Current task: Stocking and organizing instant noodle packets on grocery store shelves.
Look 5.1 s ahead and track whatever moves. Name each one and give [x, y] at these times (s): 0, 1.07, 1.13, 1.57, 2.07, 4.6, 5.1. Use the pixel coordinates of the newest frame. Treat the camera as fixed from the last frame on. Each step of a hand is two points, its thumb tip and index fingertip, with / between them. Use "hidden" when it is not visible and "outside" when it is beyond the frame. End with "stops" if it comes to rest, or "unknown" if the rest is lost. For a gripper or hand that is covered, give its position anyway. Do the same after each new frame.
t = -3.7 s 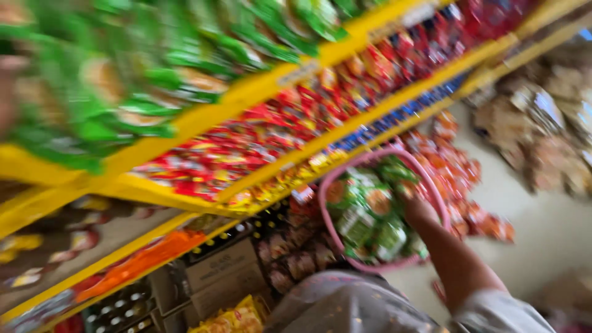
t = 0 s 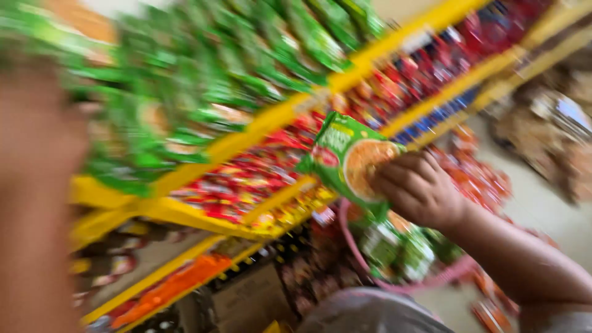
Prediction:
green instant noodle packet: [352, 159] outside outside [13, 13] hidden outside outside
right hand: [383, 191]/[374, 176] [50, 54]/outside [63, 56]/outside [48, 69]/outside [329, 174]/[322, 158] [431, 219]/[417, 235] [426, 234]/[416, 237]

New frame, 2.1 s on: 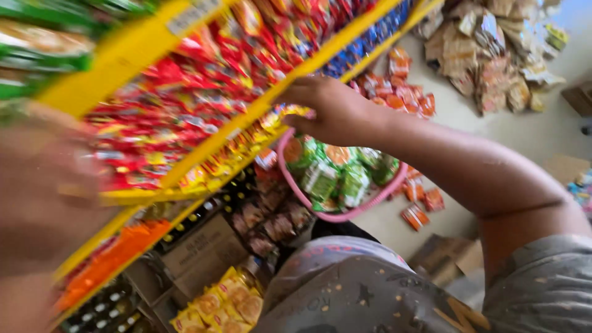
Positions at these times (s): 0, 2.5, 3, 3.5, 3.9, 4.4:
green instant noodle packet: hidden [348, 177] [356, 171] [313, 157] [254, 138] hidden
right hand: [285, 122]/[274, 102] [384, 152]/[371, 169] [382, 168]/[371, 171] unknown

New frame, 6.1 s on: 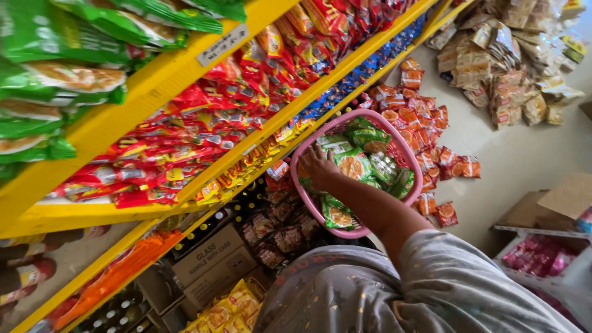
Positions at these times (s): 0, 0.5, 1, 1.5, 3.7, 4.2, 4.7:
green instant noodle packet: hidden [307, 169] [233, 121] outside hidden hidden hidden
green instant noodle packet: hidden hidden hidden hidden hidden [346, 165] [307, 159]
right hand: [312, 185]/[300, 154] [319, 173]/[308, 160] [247, 97]/[230, 97] outside [342, 181]/[338, 152] [347, 178]/[357, 163] [331, 164]/[323, 134]

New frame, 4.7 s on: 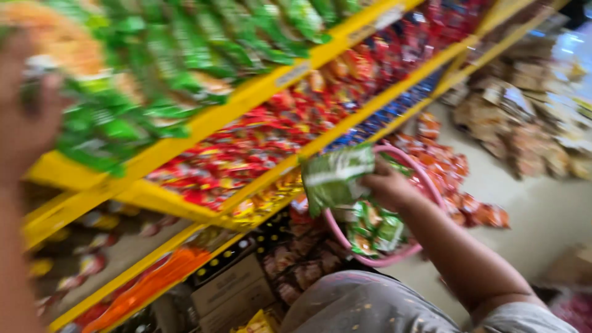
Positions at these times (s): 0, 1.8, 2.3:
right hand: [358, 182]/[351, 158] [332, 146]/[330, 119] [387, 232]/[385, 220]

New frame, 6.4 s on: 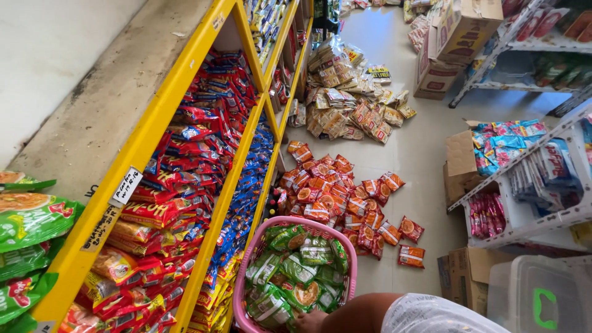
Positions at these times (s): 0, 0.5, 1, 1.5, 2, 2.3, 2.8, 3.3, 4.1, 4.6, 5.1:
green instant noodle packet: hidden hidden hidden [271, 289] outside outside outside outside outside hidden hidden
right hand: [297, 332]/[292, 324] [304, 317]/[298, 317] outside [286, 297]/[290, 296] outside outside outside outside outside outside [198, 309]/[182, 304]

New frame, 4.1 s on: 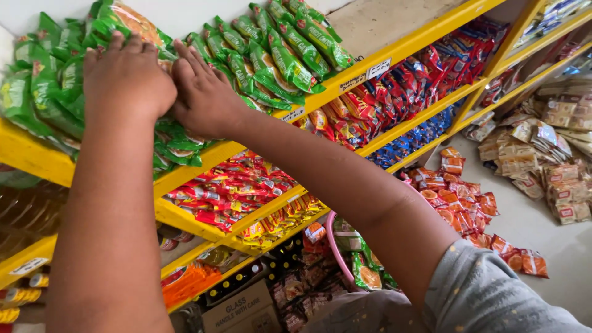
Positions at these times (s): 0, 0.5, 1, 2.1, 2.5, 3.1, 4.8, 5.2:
green instant noodle packet: [165, 63] hidden hidden hidden hidden [105, 67] hidden hidden
green instant noodle packet: hidden hidden [355, 226] [320, 250] [322, 225] [163, 40] hidden hidden
left hand: [158, 65]/[147, 43] [174, 85]/[160, 64] unknown
right hand: [171, 99]/[171, 61] [175, 100]/[166, 64] [338, 186]/[332, 175] [334, 284]/[324, 267] [332, 265]/[324, 237] [193, 113]/[193, 66] [226, 125]/[212, 117] [352, 237]/[347, 236]

